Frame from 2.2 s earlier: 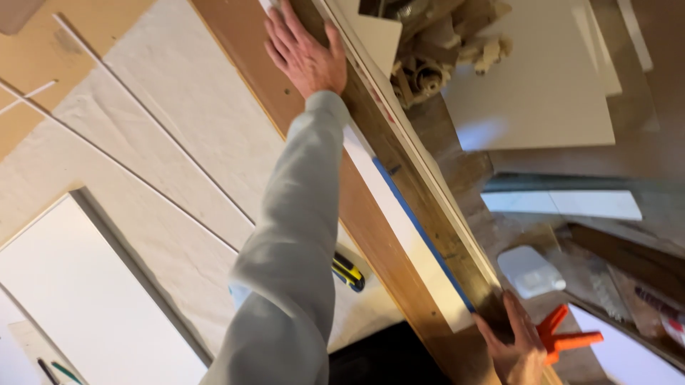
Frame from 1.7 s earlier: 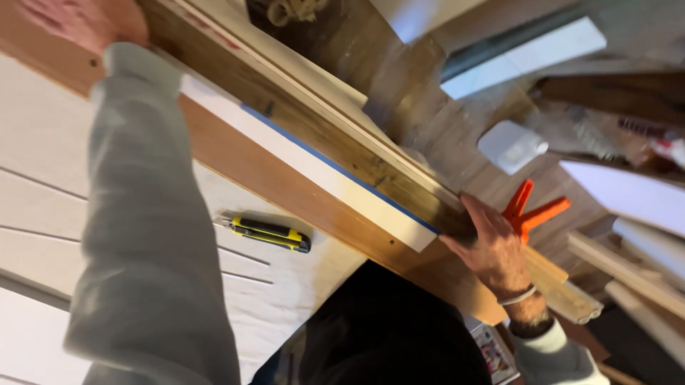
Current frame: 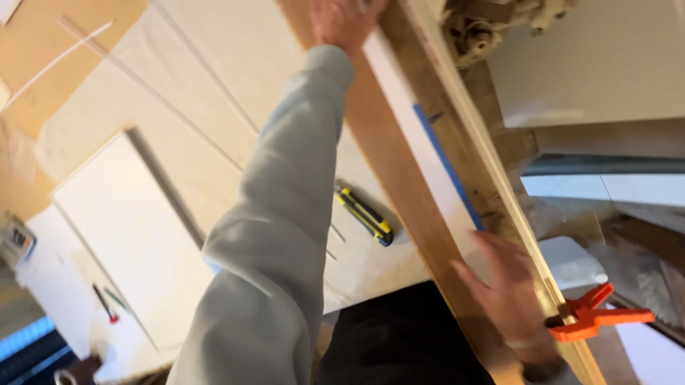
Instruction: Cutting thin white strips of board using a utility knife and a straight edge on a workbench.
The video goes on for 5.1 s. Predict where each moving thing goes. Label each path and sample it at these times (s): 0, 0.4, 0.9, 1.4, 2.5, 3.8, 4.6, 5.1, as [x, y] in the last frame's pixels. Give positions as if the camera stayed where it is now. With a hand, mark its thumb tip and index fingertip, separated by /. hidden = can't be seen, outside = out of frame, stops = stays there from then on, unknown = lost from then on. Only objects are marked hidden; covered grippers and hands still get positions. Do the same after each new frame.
yellow and black utility knife: [365, 213] [331, 218] [524, 278] [505, 272] [548, 266] outside outside outside
right hand: [456, 263]/[473, 233] [343, 233]/[337, 206] [490, 288]/[502, 260] [485, 277]/[507, 263] [523, 276]/[561, 250] outside outside outside

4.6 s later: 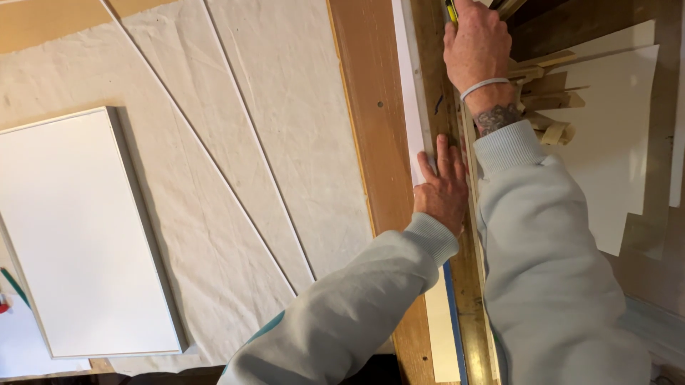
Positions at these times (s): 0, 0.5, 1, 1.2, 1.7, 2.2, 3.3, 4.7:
yellow and black utility knife: [452, 13] [451, 23] [455, 38] [455, 42] [460, 75] [472, 117] [513, 212] [562, 336]
left hand: [448, 200]/[452, 149] [450, 197]/[451, 141] [455, 214]/[454, 130] [454, 207]/[450, 125] [454, 202]/[452, 118] [458, 200]/[448, 116] [464, 181]/[446, 98] [432, 131]/[426, 117]
right hand: [446, 23]/[455, 1] [448, 30]/[459, 16] [449, 47]/[458, 24] [452, 57]/[460, 26] [458, 96]/[466, 53] [471, 138]/[476, 100] [513, 234]/[522, 198] [566, 368]/[571, 335]

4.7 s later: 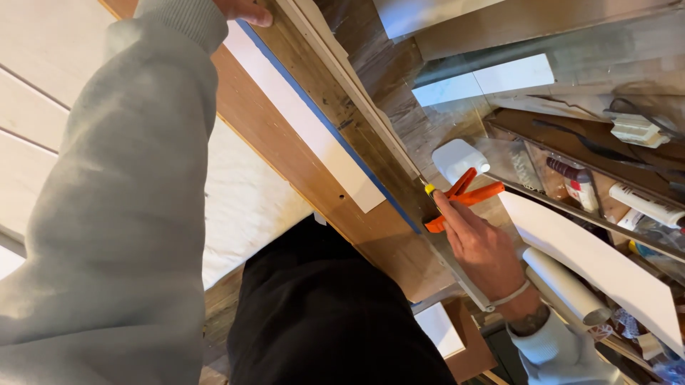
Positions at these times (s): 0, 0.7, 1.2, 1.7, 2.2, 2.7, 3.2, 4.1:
yellow and black utility knife: [433, 195] outside hidden hidden hidden hidden hidden outside
left hand: [270, 22]/[261, 7] [321, 92]/outside [316, 104]/[265, 13] [310, 90]/[272, 12] [308, 79]/[275, 12] [298, 70]/[263, 3] [307, 92]/outside [305, 85]/outside
right hand: [445, 224]/[438, 190] [334, 29]/outside outside outside outside unknown

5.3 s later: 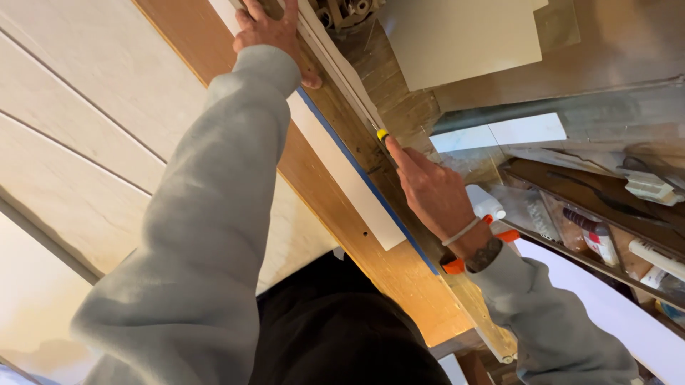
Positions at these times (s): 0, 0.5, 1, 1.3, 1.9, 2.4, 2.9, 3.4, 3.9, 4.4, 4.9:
yellow and black utility knife: [385, 142] [425, 189] [448, 220] [482, 220] [423, 153] [451, 188] [371, 234] [267, 245] [233, 191] [233, 155] [229, 140]
thin white strip: hidden hidden hidden hidden [332, 96] [324, 103] [193, 154] [43, 148] [56, 137] [32, 57] [32, 57]
left hand: [315, 90]/outside [310, 73]/outside [303, 54]/[268, 11] [303, 72]/outside [314, 86]/outside [312, 61]/[250, 17] [197, 102]/[210, 86] [119, 129]/[130, 109] [148, 175]/[146, 182] [142, 180]/[144, 184] [178, 228]/[141, 204]
right hand: [401, 171]/[391, 135] [438, 218]/[433, 185] [465, 252]/[457, 221] [471, 234]/[478, 195] [402, 165]/[403, 156] [428, 200]/[427, 189] [355, 249]/[357, 234] [248, 258]/[254, 244] [216, 206]/[221, 192] [219, 167]/[231, 146] [231, 154]/[225, 117]

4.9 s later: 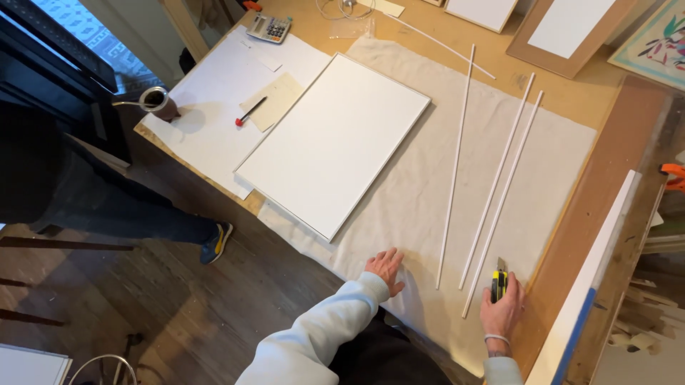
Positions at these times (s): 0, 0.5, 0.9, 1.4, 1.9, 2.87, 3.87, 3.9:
yellow and black utility knife: [499, 282] [506, 281] [505, 281] [508, 269] stops
left hand: [402, 285]/[402, 253] [394, 271]/[402, 257] [389, 279]/[399, 259] [391, 277]/[402, 251] [432, 266]/[424, 266] outside/[622, 371] outside/[600, 360] outside/[596, 359]
right hand: [487, 288]/[514, 272] [488, 293]/[519, 275] [486, 294]/[519, 276] [487, 283]/[521, 267] [488, 315]/[502, 297] outside outside outside

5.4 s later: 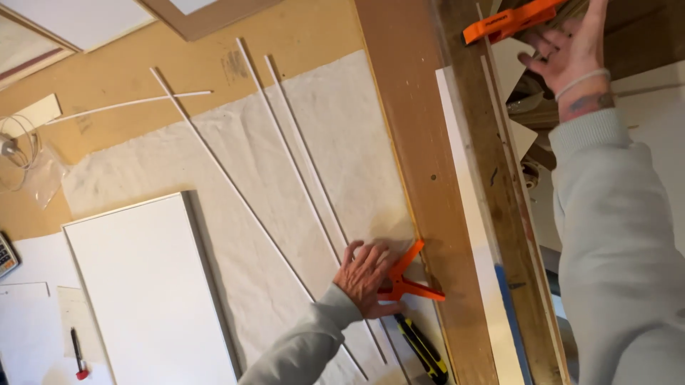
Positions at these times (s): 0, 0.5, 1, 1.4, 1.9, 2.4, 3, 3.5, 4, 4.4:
orange spring clamp: [405, 278] [451, 272] stops
orange spring clamp: [512, 20] [489, 24] [408, 104] [344, 167] [400, 157] stops
long wooden straight edge with blue tape: [519, 273] [519, 273] [519, 273] [519, 273] [558, 257] [547, 234] [540, 231] [534, 235] stops
long narrow white board: [484, 257] [484, 257] [484, 257] [484, 257] [484, 257] [484, 257] [519, 240] [510, 238] stops
left hand: [403, 300]/[397, 248] [507, 241]/[515, 176] [506, 248]/[519, 185] [500, 243]/[510, 184] [519, 239]/[584, 219] [508, 215]/[568, 206] [492, 222]/[571, 212] [491, 219]/[564, 209] [491, 218]/[566, 207] [490, 213]/[563, 205]
right hand: outside/[559, 12] outside unknown

